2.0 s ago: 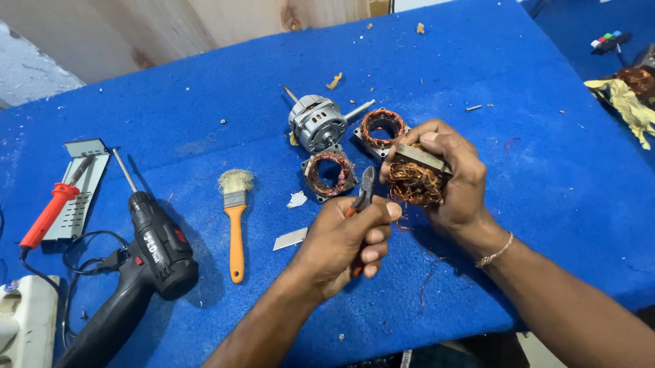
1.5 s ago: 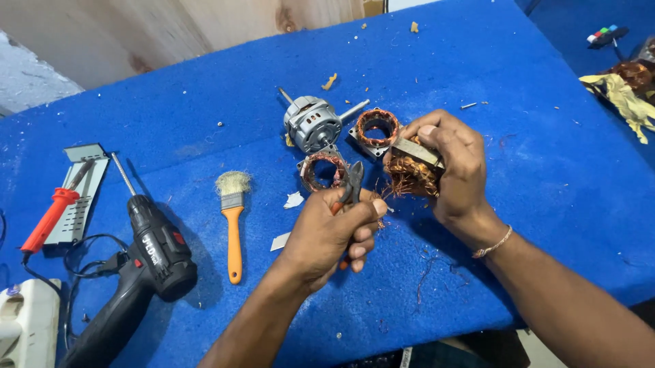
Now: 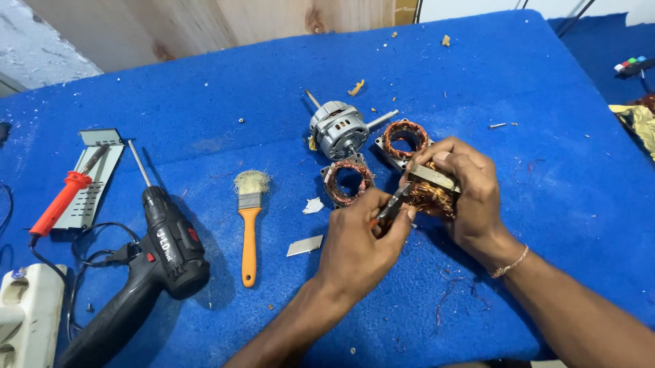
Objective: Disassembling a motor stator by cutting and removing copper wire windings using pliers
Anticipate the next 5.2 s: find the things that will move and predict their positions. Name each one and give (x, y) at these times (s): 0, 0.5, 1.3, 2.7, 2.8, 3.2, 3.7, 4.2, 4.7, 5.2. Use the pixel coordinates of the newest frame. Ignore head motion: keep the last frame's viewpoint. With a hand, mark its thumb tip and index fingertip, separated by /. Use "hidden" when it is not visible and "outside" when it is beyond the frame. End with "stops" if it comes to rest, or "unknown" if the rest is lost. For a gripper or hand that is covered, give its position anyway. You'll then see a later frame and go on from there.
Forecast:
motor stator with copper windings: (431, 190) (437, 185) (455, 155) (479, 150) (477, 151) (462, 159) (457, 162) (461, 158) (468, 155) (469, 157)
orange-handled cutting pliers: (389, 213) (407, 218) (430, 182) (437, 201) (439, 204) (434, 202) (423, 197) (446, 233) (448, 236) (415, 186)
left hand: (407, 214)/(402, 214) (425, 220)/(420, 208) (462, 183)/(435, 170) (451, 195)/(461, 201) (451, 197)/(461, 200) (443, 195)/(447, 217) (441, 198)/(442, 205) (480, 239)/(439, 254) (464, 241)/(495, 250) (438, 177)/(443, 197)
right hand: (432, 160)/(410, 165) (443, 155)/(427, 162) (468, 121)/(445, 127) (479, 112)/(461, 123) (476, 113)/(458, 125) (463, 122)/(443, 134) (458, 125)/(437, 137) (462, 121)/(443, 132) (469, 117)/(450, 126) (469, 117)/(447, 130)

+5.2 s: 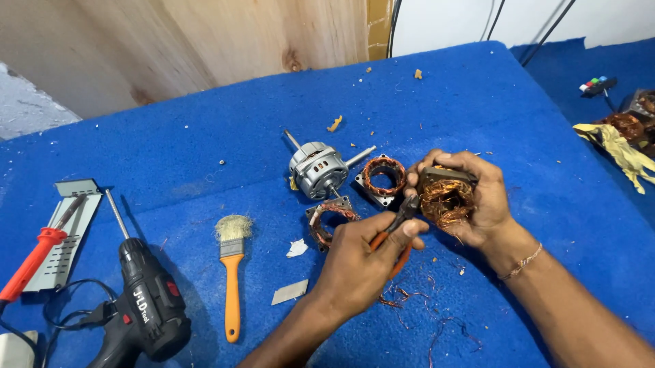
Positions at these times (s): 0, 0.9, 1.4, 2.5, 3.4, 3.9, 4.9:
motor stator with copper windings: (447, 197) (423, 213) (435, 214) (455, 194) (469, 185) (456, 202) (444, 220)
orange-handled cutting pliers: (396, 231) (397, 238) (422, 247) (428, 271) (389, 238) (441, 275) (442, 286)
left hand: (417, 223)/(425, 240) (405, 242)/(411, 235) (420, 258)/(417, 247) (440, 254)/(466, 272) (391, 218)/(412, 229) (452, 260)/(484, 262) (449, 255)/(493, 286)
right hand: (443, 158)/(424, 171) (419, 179)/(401, 190) (428, 179)/(413, 188) (466, 159)/(447, 165) (486, 151)/(468, 156) (470, 163)/(444, 173) (449, 185)/(425, 198)

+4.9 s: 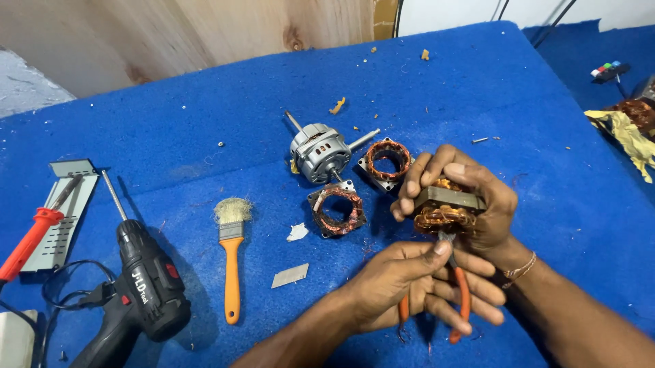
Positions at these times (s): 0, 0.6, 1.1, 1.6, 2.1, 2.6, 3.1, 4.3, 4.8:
motor stator with copper windings: (447, 206) (455, 194) (445, 207) (455, 192) (454, 195) (459, 193) (448, 207) (440, 202) (429, 200)
orange-handled cutting pliers: (442, 274) (438, 267) (441, 280) (464, 297) (445, 272) (457, 272) (458, 275) (444, 246) (438, 238)
left hand: (451, 242)/(494, 274) (461, 263)/(473, 279) (455, 258)/(507, 273) (490, 310)/(508, 319) (472, 276)/(480, 261) (473, 267)/(480, 275) (470, 259)/(481, 282) (454, 259)/(443, 251) (441, 247)/(418, 257)
right hand: (454, 170)/(429, 184) (466, 155)/(440, 164) (452, 170)/(427, 182) (465, 154)/(439, 165) (465, 158)/(439, 167) (470, 155)/(444, 164) (456, 169)/(431, 180) (444, 162)/(425, 175) (433, 161)/(419, 171)

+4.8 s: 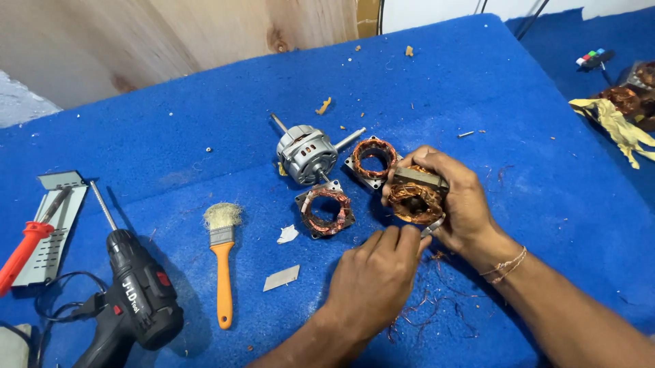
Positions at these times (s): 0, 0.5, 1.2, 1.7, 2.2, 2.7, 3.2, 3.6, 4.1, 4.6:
orange-handled cutting pliers: (426, 232) (414, 240) (422, 251) (428, 262) (430, 265) (423, 263) (429, 264) (422, 255) (412, 240) (426, 249)
left hand: (429, 241)/(407, 252) (424, 242)/(407, 255) (439, 245)/(457, 262) (440, 245)/(466, 278) (443, 250)/(465, 280) (438, 246)/(456, 280) (447, 261)/(464, 282) (438, 245)/(455, 265) (432, 243)/(438, 260) (443, 254)/(443, 275)
right hand: (419, 157)/(406, 167) (415, 156)/(402, 169) (426, 149)/(407, 160) (425, 160)/(407, 176) (419, 163)/(401, 180) (412, 168)/(395, 185) (419, 161)/(399, 175) (417, 161)/(395, 176) (414, 158)/(397, 169) (422, 152)/(403, 162)

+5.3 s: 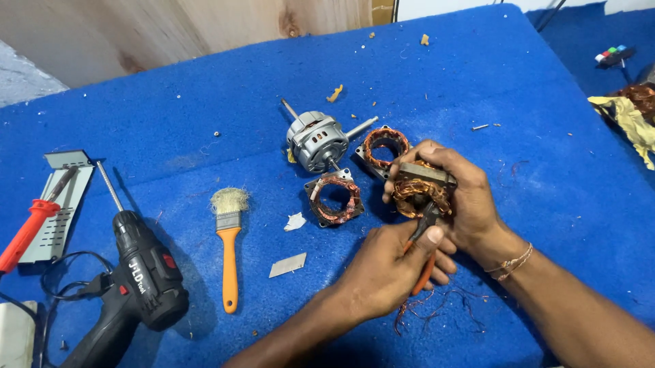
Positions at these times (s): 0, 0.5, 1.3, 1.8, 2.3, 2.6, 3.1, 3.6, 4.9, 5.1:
motor stator with copper windings: (424, 189) (427, 188) (431, 179) (448, 177) (446, 179) (447, 179) (455, 175) (449, 183) (463, 191) (464, 191)
orange-handled cutting pliers: (422, 237) (431, 236) (410, 224) (423, 239) (423, 235) (429, 251) (430, 239) (413, 230) (426, 271) (422, 263)
left hand: (441, 227)/(451, 253) (448, 238)/(459, 255) (427, 212)/(434, 240) (437, 228)/(451, 254) (435, 222)/(452, 247) (450, 255)/(441, 288) (438, 232)/(465, 255) (428, 217)/(436, 251) (435, 240)/(469, 304) (428, 229)/(466, 288)
right hand: (426, 151)/(405, 162) (431, 148)/(410, 159) (442, 141)/(428, 152) (457, 134)/(432, 147) (453, 139)/(427, 149) (452, 136)/(429, 147) (452, 136)/(434, 146) (445, 142)/(426, 150) (456, 144)/(437, 165) (456, 143)/(439, 165)

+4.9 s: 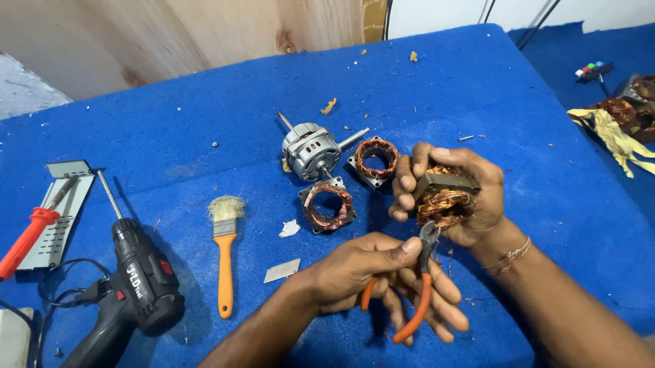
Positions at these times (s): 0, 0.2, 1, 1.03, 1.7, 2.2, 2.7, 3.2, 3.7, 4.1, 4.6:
motor stator with copper windings: (446, 197) (447, 197) (433, 199) (434, 193) (430, 184) (427, 186) (403, 196) (399, 193) (426, 157) (411, 160) (417, 164)
orange-handled cutting pliers: (413, 274) (410, 266) (437, 318) (444, 329) (407, 244) (380, 217) (378, 211) (375, 209) (381, 215) (386, 212) (380, 213)
left hand: (420, 244)/(454, 305) (414, 233)/(451, 290) (463, 317)/(440, 350) (466, 323)/(443, 355) (428, 234)/(439, 239) (412, 218)/(407, 220) (390, 209)/(376, 205) (383, 207)/(373, 208) (410, 215)/(384, 235) (403, 212)/(408, 224) (399, 202)/(409, 207)
right hand: (439, 154)/(421, 173) (439, 153)/(423, 173) (426, 156)/(409, 174) (428, 153)/(411, 170) (431, 144)/(410, 158) (433, 146)/(413, 157) (412, 165)/(395, 167) (409, 165)/(394, 163) (453, 132)/(424, 138) (447, 134)/(409, 131) (442, 134)/(421, 137)

